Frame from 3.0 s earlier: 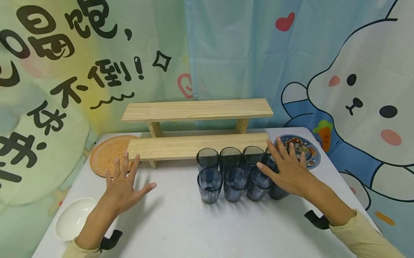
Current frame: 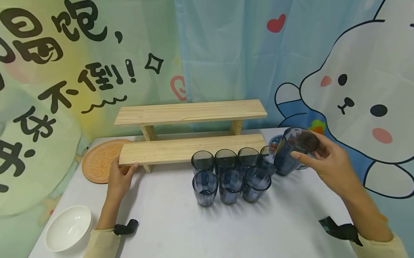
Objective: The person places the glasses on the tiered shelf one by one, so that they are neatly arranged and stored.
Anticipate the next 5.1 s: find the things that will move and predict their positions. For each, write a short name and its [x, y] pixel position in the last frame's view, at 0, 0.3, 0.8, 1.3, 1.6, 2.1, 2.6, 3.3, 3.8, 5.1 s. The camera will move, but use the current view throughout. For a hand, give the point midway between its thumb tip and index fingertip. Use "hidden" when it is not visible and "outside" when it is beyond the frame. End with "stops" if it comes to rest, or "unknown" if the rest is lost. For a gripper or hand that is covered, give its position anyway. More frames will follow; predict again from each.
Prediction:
blue translucent glass: [294, 150] [281, 125] [262, 97] [255, 92] stops
right hand: [301, 142] [288, 115] [268, 91] [260, 87] [259, 88] [272, 78] [288, 117] [264, 173] [259, 176] [262, 175]

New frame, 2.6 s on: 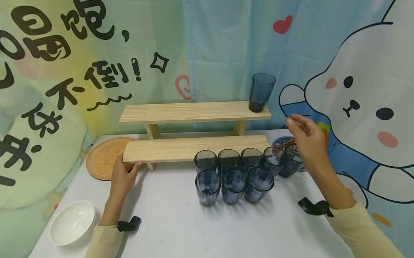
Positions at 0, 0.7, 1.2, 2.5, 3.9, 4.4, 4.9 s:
blue translucent glass: [258, 185] [258, 185] [259, 185] [262, 184] [239, 101] [235, 96] [232, 94]
right hand: [292, 118] [268, 174] [262, 177] [266, 175] [242, 94] [238, 88] [235, 88]

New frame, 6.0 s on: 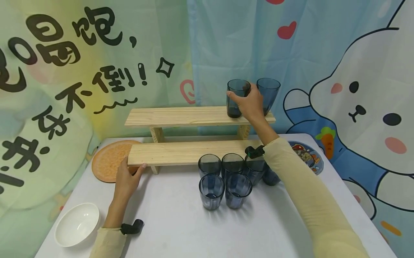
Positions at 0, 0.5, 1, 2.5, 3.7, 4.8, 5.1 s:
blue translucent glass: [237, 191] [237, 191] [237, 191] [238, 192] [243, 162] [210, 105] [206, 99]
right hand: [241, 89] [245, 94] [249, 125] [241, 184] [246, 152] [213, 98] [209, 93]

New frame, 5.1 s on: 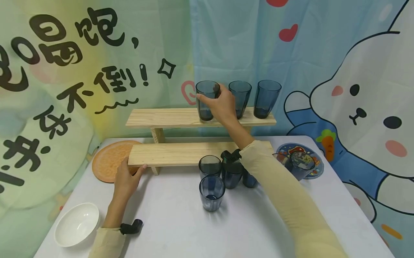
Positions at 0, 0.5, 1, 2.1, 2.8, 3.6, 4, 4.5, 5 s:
right hand: [210, 94] [210, 88] [212, 89] [220, 119] [221, 178] [216, 186] [216, 186] [215, 187] [214, 184]

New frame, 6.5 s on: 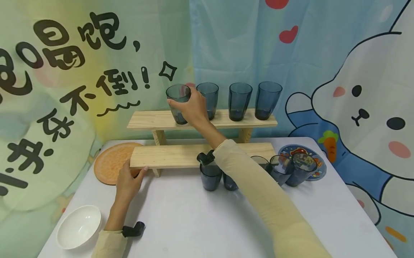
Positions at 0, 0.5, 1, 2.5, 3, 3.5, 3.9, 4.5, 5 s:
blue translucent glass: [301, 170] [301, 170] [301, 170] [301, 170] [301, 170] [301, 170] [301, 170] [305, 165] [303, 141]
right hand: [182, 94] [181, 92] [182, 91] [275, 123] [306, 151] [306, 161] [305, 162] [310, 157] [308, 135]

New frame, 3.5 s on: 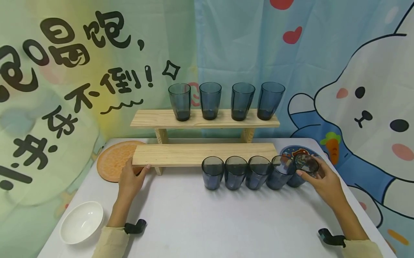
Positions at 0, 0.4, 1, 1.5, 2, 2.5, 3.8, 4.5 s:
blue translucent glass: [303, 171] [303, 171] [307, 166] [306, 142] [262, 133] [202, 131] [142, 100] [145, 102]
right hand: [308, 162] [307, 163] [312, 158] [310, 136] [265, 126] [207, 123] [148, 91] [150, 92]

